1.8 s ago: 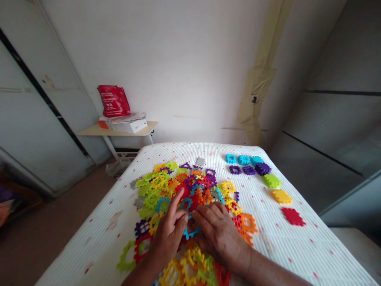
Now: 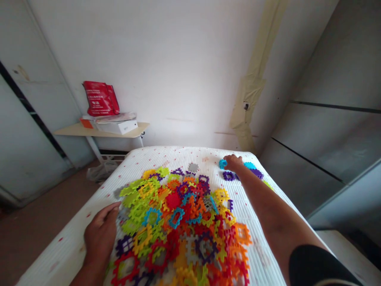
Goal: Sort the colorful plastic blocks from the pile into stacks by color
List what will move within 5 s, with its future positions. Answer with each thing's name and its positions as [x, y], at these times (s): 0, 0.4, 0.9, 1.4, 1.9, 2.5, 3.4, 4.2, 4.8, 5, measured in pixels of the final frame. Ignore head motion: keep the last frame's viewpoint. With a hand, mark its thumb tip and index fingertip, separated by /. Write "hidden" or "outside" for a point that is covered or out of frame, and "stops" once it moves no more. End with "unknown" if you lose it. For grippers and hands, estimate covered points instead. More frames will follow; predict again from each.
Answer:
light blue square frame block: [214, 204] [214, 204] [214, 204] [216, 207] [197, 211] [182, 217] [184, 223] [224, 162] stops
left hand: [118, 207]/[119, 205] [119, 209]/[120, 204] [146, 209]/[149, 203] [218, 207]/[219, 209] [193, 213]/[191, 203] [173, 223]/[170, 209] [177, 224]/[165, 203] [164, 217]/[159, 209] stops
right hand: [226, 167]/[224, 160] [224, 183]/[221, 179] [231, 201]/[227, 201] [231, 202]/[226, 202] [233, 200]/[229, 195] [215, 202]/[213, 200] [188, 231]/[181, 210] [228, 166]/[223, 160] stops

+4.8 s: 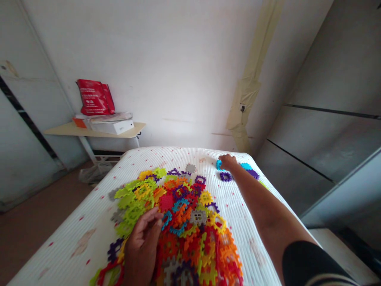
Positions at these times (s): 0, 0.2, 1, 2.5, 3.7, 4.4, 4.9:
light blue square frame block: [166, 219] [166, 219] [165, 222] [173, 219] [222, 163] stops
left hand: [161, 218]/[157, 211] [160, 219]/[157, 211] [162, 232]/[166, 230] [165, 222]/[156, 205] [180, 234]/[184, 217] [179, 233]/[184, 220] [171, 235]/[181, 222]
right hand: [223, 167]/[219, 161] [223, 167]/[220, 160] [215, 193]/[212, 194] [176, 237]/[173, 208] [225, 167]/[221, 160] [223, 166]/[219, 158] [206, 192]/[200, 187]

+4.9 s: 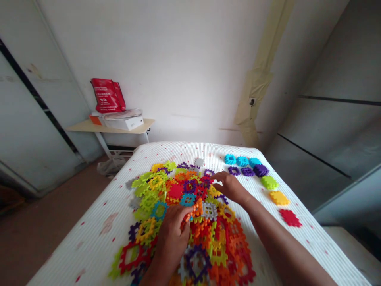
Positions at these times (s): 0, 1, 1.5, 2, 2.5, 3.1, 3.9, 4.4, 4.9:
light blue window-pattern block: [188, 199] [188, 199] [192, 209] [193, 210] [194, 209] [183, 210] [190, 216] [232, 162] hidden
left hand: [183, 221]/[193, 211] [180, 217]/[189, 202] [184, 218]/[191, 211] [186, 220]/[191, 209] [188, 216]/[190, 214] [174, 207]/[173, 199] [182, 209]/[170, 193] [187, 215]/[187, 210] [188, 219]/[190, 213]
right hand: [215, 184]/[209, 180] [210, 204]/[204, 208] [209, 204]/[202, 208] [210, 205]/[203, 209] [211, 206]/[203, 208] [210, 205]/[204, 210] [193, 224]/[184, 208] [229, 171]/[225, 158] [246, 164]/[242, 155]

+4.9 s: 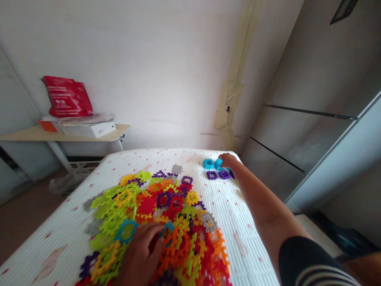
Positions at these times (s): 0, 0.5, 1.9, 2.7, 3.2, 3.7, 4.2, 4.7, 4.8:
light blue cutout block: [168, 228] [168, 228] [162, 229] [159, 226] [164, 228] [165, 227] [178, 199] [221, 161] [221, 161]
left hand: [160, 237]/[164, 229] [159, 238]/[164, 228] [154, 238]/[153, 242] [154, 233]/[154, 231] [151, 237]/[156, 232] [154, 232]/[150, 227] [155, 230]/[149, 221] [157, 231]/[155, 225] [157, 231]/[154, 226]
right hand: [223, 167]/[219, 160] [223, 168]/[218, 161] [192, 203]/[186, 197] [169, 223]/[165, 226] [169, 246]/[157, 222] [167, 243]/[159, 222] [185, 206]/[175, 191] [225, 168]/[220, 158] [226, 168]/[220, 158]

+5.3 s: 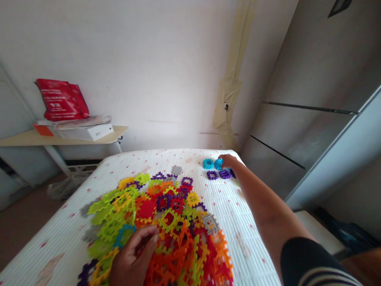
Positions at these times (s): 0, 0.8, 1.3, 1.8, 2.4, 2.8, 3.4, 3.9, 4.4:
light blue square frame block: [126, 237] [126, 237] [126, 237] [128, 233] [139, 238] [144, 231] [160, 247] [185, 205] [208, 162]
left hand: [157, 237]/[155, 231] [113, 238]/[113, 230] [111, 243]/[111, 238] [126, 238]/[126, 234] [130, 233]/[131, 223] [138, 238]/[133, 216] [155, 247]/[143, 212] [156, 239]/[145, 213] [154, 236]/[144, 213]
right hand: [224, 168]/[218, 158] [218, 164]/[214, 157] [216, 202]/[214, 201] [216, 202]/[213, 202] [216, 202]/[213, 202] [213, 203]/[210, 201] [168, 257]/[156, 234] [188, 214]/[179, 197] [212, 166]/[208, 158]

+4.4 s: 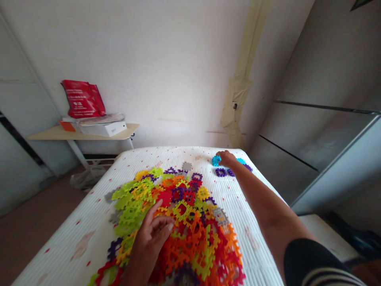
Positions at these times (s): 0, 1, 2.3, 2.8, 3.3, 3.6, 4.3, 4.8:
left hand: [172, 220]/[161, 202] [164, 219]/[155, 203] unknown
right hand: [221, 164]/[217, 156] [219, 175]/[215, 167] [230, 210]/[226, 211] stops

